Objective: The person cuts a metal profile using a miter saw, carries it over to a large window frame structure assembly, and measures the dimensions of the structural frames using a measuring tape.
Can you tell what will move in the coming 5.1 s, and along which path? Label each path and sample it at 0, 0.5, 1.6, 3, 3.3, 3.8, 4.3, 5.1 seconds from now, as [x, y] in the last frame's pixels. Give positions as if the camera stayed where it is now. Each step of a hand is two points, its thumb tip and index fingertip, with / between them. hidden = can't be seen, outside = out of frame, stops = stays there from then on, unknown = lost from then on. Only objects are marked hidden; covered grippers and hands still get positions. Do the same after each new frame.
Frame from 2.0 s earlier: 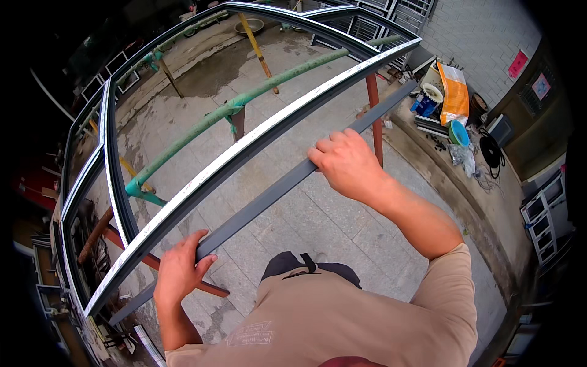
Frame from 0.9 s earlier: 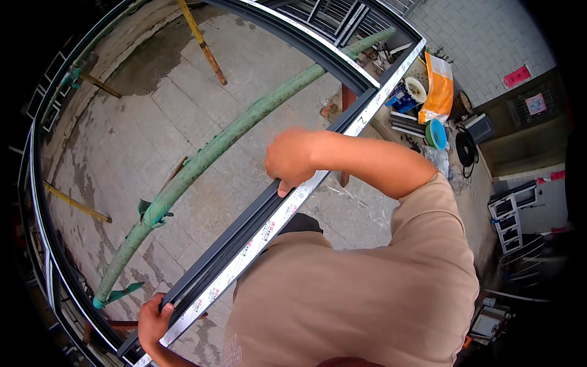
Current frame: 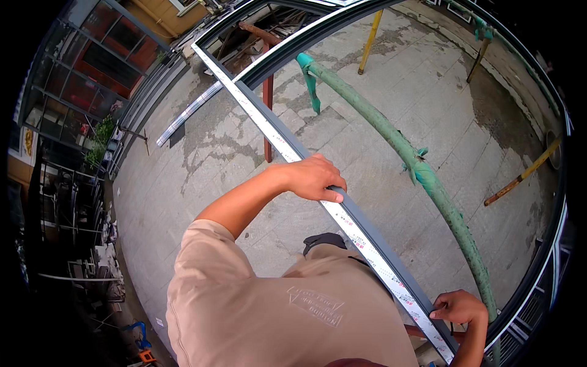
left hand: [340, 201]/[341, 192] [330, 211]/[340, 189] [328, 223]/[357, 201] [362, 268]/[392, 250] [393, 283]/[438, 261] outside unknown
right hand: [433, 317]/[437, 310] [432, 319]/[434, 311] [389, 334]/[408, 314] [419, 343]/[442, 330] [422, 341]/[445, 328] stops

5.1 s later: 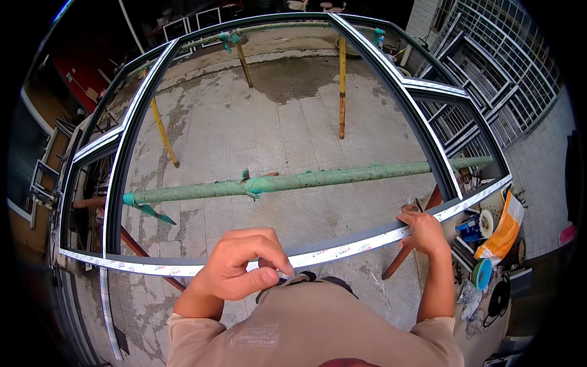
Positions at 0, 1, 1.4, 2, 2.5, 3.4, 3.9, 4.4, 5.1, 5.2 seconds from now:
long dark gray metal strip: [292, 250] [315, 240] stops
yellow tape measure: hidden [300, 261] [273, 259] [314, 269] [376, 286] [417, 317] hidden hidden [389, 322] [394, 315]
left hand: [284, 275]/[289, 266] [303, 273]/[309, 257] [267, 254]/[289, 260] [288, 258]/[303, 280] [357, 289]/[356, 282] [406, 288]/[396, 284] [464, 300]/[469, 303] [467, 336]/[466, 332] [379, 290]/[393, 287] [386, 288]/[402, 282]
right hand: [405, 244]/[402, 218] [282, 284]/[289, 251] [263, 281]/[251, 249] [301, 279]/[304, 246] [362, 300]/[378, 273] [400, 311]/[395, 311] [373, 329]/[370, 331] [371, 329]/[369, 331] [391, 315]/[387, 315] [396, 307]/[393, 306]

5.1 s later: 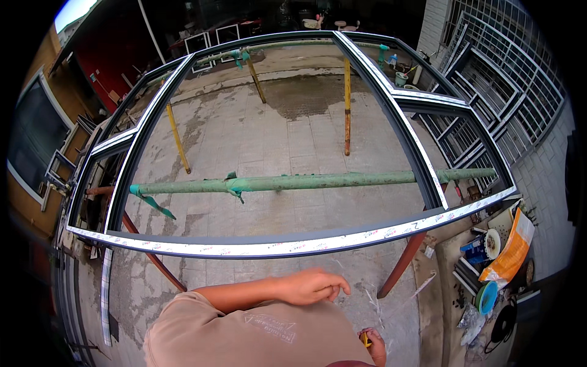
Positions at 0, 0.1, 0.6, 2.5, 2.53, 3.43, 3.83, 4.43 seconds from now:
yellow tape measure: [366, 339] [369, 331] [360, 315] [437, 291] [437, 291] [442, 281] [439, 275] [439, 272]
left hand: [331, 291]/[349, 292] [340, 291]/[360, 289] [366, 289]/[365, 292] [398, 112]/[399, 111] [397, 110]/[399, 110] [387, 92]/[387, 88] [385, 95]/[383, 90] [386, 98]/[383, 92]
right hand: [369, 332]/[364, 331] [373, 323]/[369, 322] [359, 304]/[354, 304] [434, 288]/[432, 291] [435, 287]/[433, 290] [437, 286]/[435, 289] [435, 279]/[434, 281] [437, 277]/[432, 283]

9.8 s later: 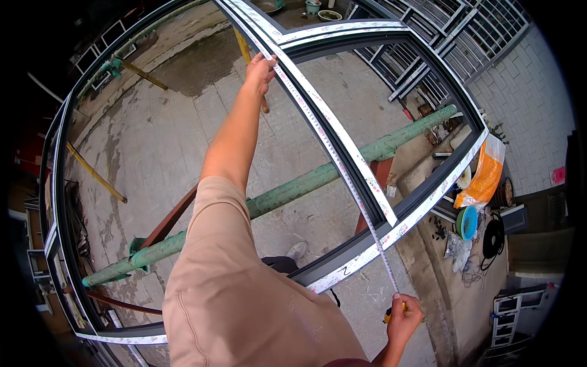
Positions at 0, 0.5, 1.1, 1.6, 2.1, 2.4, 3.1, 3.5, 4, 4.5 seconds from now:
yellow tape measure: [393, 313] [399, 308] [407, 302] stops
left hand: [275, 62]/[270, 51] [262, 56]/[261, 50] [260, 53]/[261, 49] [269, 57]/[265, 50] [272, 59]/[268, 52] [271, 59]/[268, 51] [271, 59]/[265, 51] [270, 58]/[263, 49] [261, 52]/[260, 47] [259, 52]/[258, 46]
right hand: [398, 298]/[398, 299] [401, 296]/[401, 298] [407, 289]/[407, 293] stops

